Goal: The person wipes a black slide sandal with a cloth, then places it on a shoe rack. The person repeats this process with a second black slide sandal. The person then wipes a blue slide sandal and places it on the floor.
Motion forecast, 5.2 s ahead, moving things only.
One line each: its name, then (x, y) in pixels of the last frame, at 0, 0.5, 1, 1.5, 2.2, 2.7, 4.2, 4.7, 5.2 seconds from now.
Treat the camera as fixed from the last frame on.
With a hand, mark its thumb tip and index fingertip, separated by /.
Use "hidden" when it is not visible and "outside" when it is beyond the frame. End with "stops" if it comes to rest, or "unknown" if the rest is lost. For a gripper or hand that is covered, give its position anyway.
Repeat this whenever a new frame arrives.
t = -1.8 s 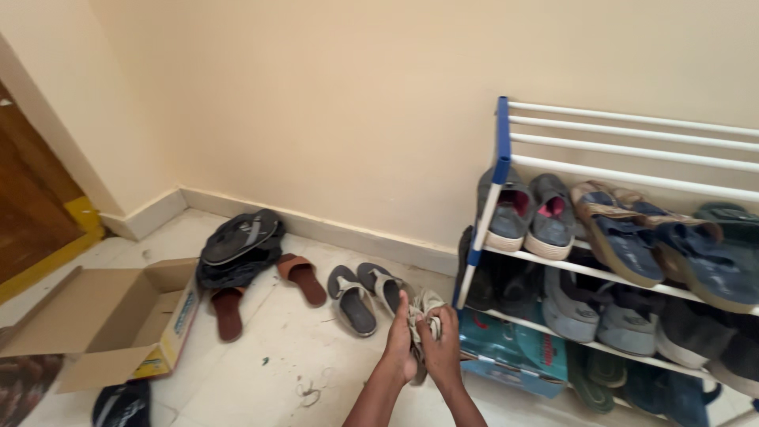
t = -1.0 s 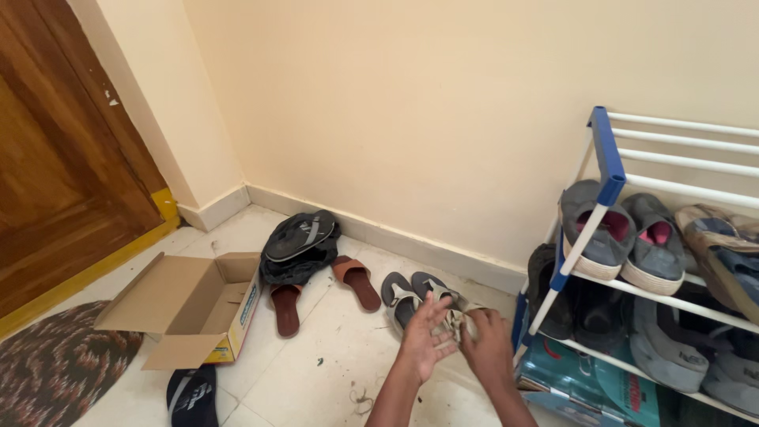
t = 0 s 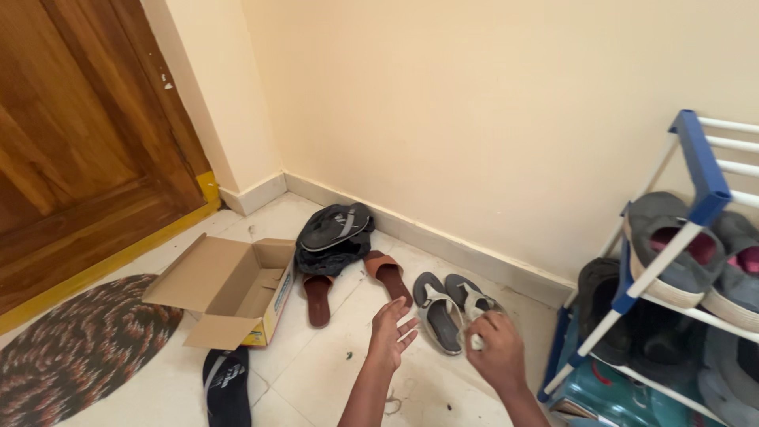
crumpled beige cloth: (482, 327) (373, 316) (357, 341) (357, 347) (367, 358) (477, 300) (643, 329) (454, 296) (372, 291)
left hand: (401, 300)/(402, 300) (354, 298)/(383, 307) (349, 341)/(364, 334) (349, 344)/(365, 338) (360, 333)/(379, 326) (473, 280)/(457, 265) (610, 299)/(631, 303) (427, 275)/(404, 265) (283, 310)/(263, 301)
right hand: (471, 330)/(474, 332) (362, 305)/(374, 298) (373, 332)/(379, 315) (373, 356)/(370, 339) (365, 336)/(372, 314) (508, 283)/(516, 271) (631, 336)/(649, 306) (445, 301)/(455, 281) (365, 294)/(372, 276)

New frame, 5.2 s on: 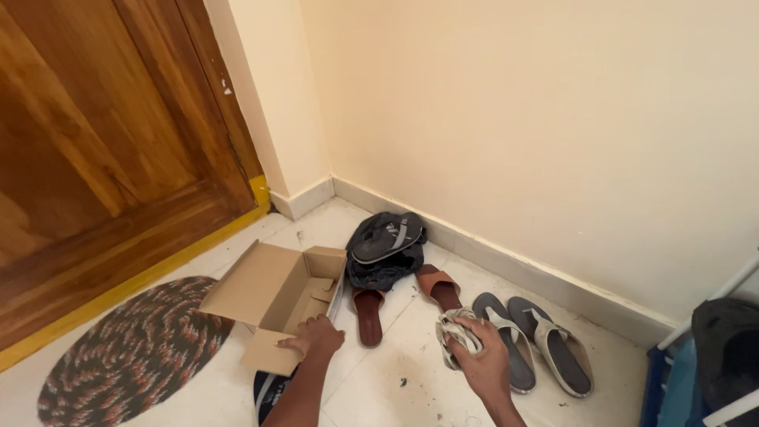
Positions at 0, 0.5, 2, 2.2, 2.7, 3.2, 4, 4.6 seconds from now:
crumpled beige cloth: (459, 337) (461, 368) outside outside outside outside outside outside
open cardboard box: (285, 299) (312, 226) outside outside (551, 424) stops
left hand: (342, 335)/(319, 321) (346, 286)/(340, 276) outside/(519, 407) outside/(520, 409) outside outside outside outside
right hand: (450, 339)/(458, 318) (457, 335)/(468, 349) outside/(643, 406) outside outside outside outside outside

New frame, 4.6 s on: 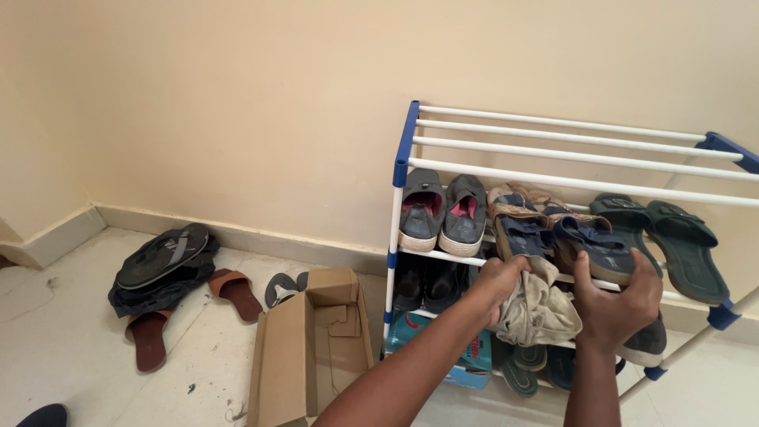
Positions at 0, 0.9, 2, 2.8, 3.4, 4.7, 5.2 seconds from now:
crumpled beige cloth: (537, 308) (556, 341) (446, 355) (438, 352) (436, 344) (381, 341) (218, 361)
blue slide sandal: (519, 234) (527, 257) (482, 285) (467, 276) (467, 275) (447, 275) (294, 263)
blue slide sandal: (593, 246) (606, 281) (529, 241) (520, 232) (514, 224) (513, 213) (520, 233)
left hand: (529, 263)/(538, 274) (548, 286)/(569, 301) (460, 307)/(463, 308) (456, 307)/(448, 283) (456, 299)/(464, 286) (411, 284)/(432, 261) (246, 311)/(269, 263)
right hand: (586, 260)/(628, 261) (586, 299)/(644, 319) (523, 256)/(556, 266) (503, 247)/(535, 250) (505, 257)/(506, 245) (507, 249)/(485, 232) (489, 263)/(543, 244)

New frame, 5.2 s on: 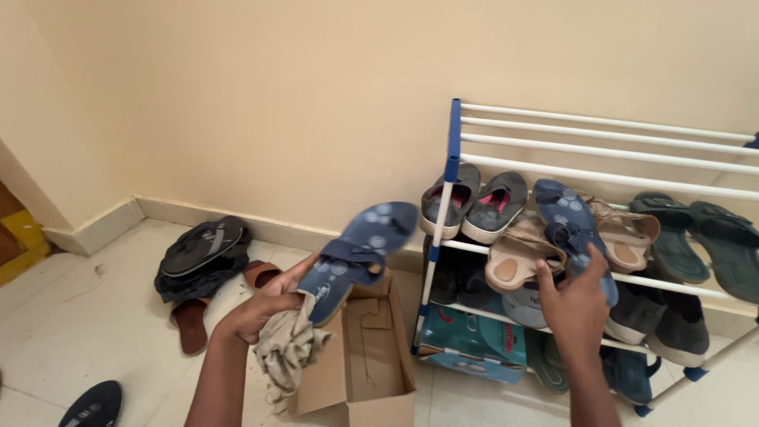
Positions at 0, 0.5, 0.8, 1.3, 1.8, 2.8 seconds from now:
crumpled beige cloth: (288, 346) (260, 356) (231, 376) (190, 408) (182, 409) (182, 409)
blue slide sandal: (353, 257) (253, 303) (233, 317) (223, 340) stops
beige strappy sandal: (519, 253) (541, 247) (562, 230) (538, 282) (368, 338) (356, 337)
left hand: (303, 302)/(319, 258) (255, 322)/(257, 320) (233, 342)/(219, 335) (199, 376)/(195, 366) (331, 316)/(333, 320) (360, 365)/(355, 327)
right hand: (538, 262)/(595, 244) (585, 260)/(571, 252) (639, 264)/(596, 229) (613, 315)/(585, 290) (404, 362)/(394, 345) (378, 352)/(382, 334)

